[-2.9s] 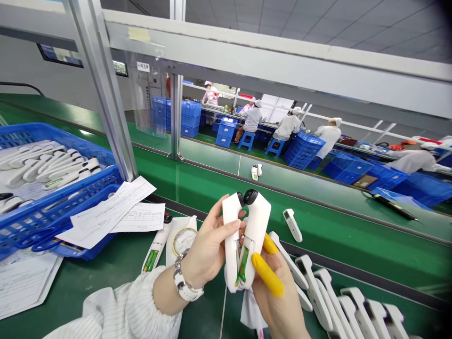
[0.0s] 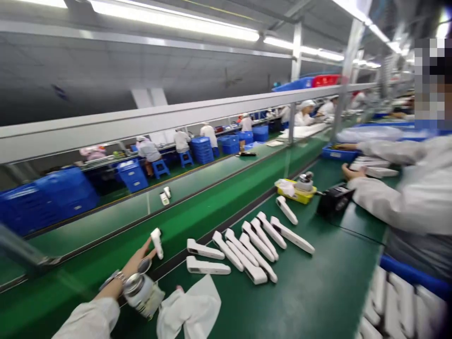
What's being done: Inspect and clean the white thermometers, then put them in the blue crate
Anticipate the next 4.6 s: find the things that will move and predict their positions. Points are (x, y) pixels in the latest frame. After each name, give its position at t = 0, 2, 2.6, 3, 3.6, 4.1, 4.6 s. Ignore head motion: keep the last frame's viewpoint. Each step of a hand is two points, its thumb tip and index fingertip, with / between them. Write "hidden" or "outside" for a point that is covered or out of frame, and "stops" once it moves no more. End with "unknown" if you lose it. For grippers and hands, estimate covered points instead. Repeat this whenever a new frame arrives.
white thermometer: (157, 243) (127, 301) (126, 312) (129, 309) (133, 310) (135, 296) (135, 298)
white thermometer: (208, 267) (124, 296) (137, 299) (142, 296) (132, 304) (114, 301) (118, 309)
left hand: (157, 247)/(154, 243) (94, 323)/(123, 292) outside/(116, 296) (109, 333)/(117, 292) (82, 314)/(121, 281) (99, 325)/(100, 285) (96, 325)/(106, 278)

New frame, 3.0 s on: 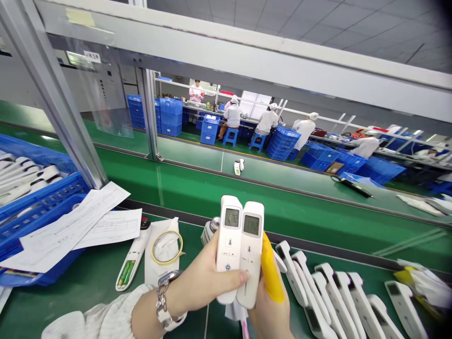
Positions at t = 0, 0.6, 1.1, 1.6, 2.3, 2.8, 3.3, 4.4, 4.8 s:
white thermometer: (228, 249) (227, 250) (236, 244) (237, 247) (232, 250) (232, 249) (233, 250) (224, 244) (222, 250)
white thermometer: (250, 254) (248, 256) (248, 246) (251, 256) (252, 265) (251, 262) (251, 261) (248, 246) (245, 246)
left hand: (249, 273)/(244, 238) (220, 231)/(238, 227) (238, 256)/(228, 218) (240, 255)/(240, 219) (248, 266)/(243, 231) (242, 249)/(244, 228) (250, 271)/(244, 230) (225, 228)/(222, 211) (225, 230)/(235, 219)
right hand: (251, 262)/(262, 241) (257, 252)/(257, 232) (256, 251)/(262, 222) (263, 246)/(260, 228) (265, 248)/(261, 234) (264, 238)/(264, 223) (261, 240)/(274, 217) (263, 233)/(254, 222) (262, 235)/(256, 223)

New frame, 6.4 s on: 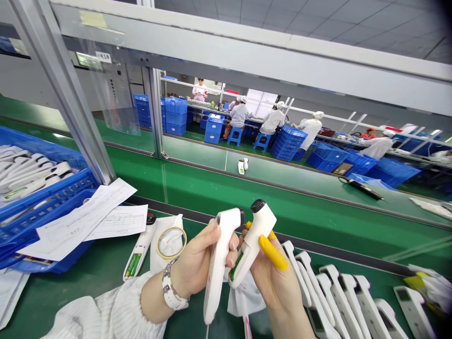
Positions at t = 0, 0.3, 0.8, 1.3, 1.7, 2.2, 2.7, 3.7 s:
white thermometer: (219, 264) (216, 261) (216, 252) (210, 257) (205, 261) (205, 263) (208, 257) (210, 260)
left hand: (222, 225)/(232, 236) (220, 224)/(225, 229) (219, 217)/(223, 221) (225, 233)/(234, 228) (218, 232)/(224, 244) (220, 239)/(220, 243) (209, 215)/(228, 231) (216, 217)/(224, 231)

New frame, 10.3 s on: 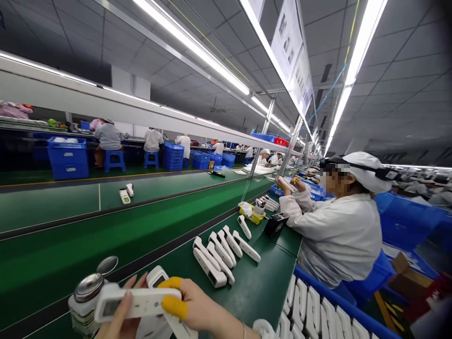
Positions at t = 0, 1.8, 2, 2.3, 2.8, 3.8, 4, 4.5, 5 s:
white thermometer: (138, 303) (106, 335) (106, 333) outside (113, 324) (107, 317) (107, 317) (104, 316) (99, 318)
white thermometer: (169, 306) (136, 306) (132, 306) (133, 302) (141, 294) (137, 294) (135, 295) (133, 297) (122, 303)
left hand: (126, 278)/(132, 271) (74, 288)/(120, 269) (80, 290)/(101, 271) (91, 292)/(112, 269) (89, 295)/(91, 274) (86, 293)/(81, 274) (86, 292)/(84, 271) (89, 291)/(90, 269) (114, 286)/(111, 270)
right hand: (163, 295)/(155, 295) (138, 278)/(139, 254) (122, 296)/(136, 254) (123, 297)/(141, 251) (150, 265)/(141, 252) (143, 271)/(148, 248) (142, 271)/(143, 252) (142, 273)/(138, 259) (118, 293)/(133, 265)

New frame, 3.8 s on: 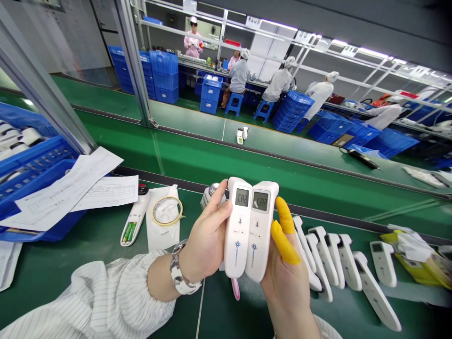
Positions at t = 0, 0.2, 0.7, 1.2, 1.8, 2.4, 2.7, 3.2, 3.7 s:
white thermometer: (237, 228) (237, 228) (238, 226) (237, 226) (222, 216) (179, 190) (170, 185) (176, 190) (168, 184)
white thermometer: (260, 232) (260, 233) (259, 232) (253, 231) (237, 215) (194, 192) (184, 187) (190, 190) (184, 186)
white cleaning cloth: hidden hidden hidden (226, 265) (226, 265) (209, 244) (220, 231) (171, 248) (210, 193)
left hand: (232, 201)/(226, 182) (233, 200)/(228, 182) (235, 201)/(233, 184) (255, 214)/(250, 197) (240, 196)/(236, 185) (195, 169)/(194, 152) (182, 161)/(183, 147) (191, 167)/(190, 153) (178, 158)/(178, 145)
right hand: (276, 221)/(279, 201) (276, 220)/(275, 201) (276, 222)/(271, 204) (257, 223)/(264, 205) (241, 248)/(243, 231) (225, 239)/(220, 238) (243, 218)/(240, 211) (202, 232)/(192, 228) (222, 192)/(221, 186)

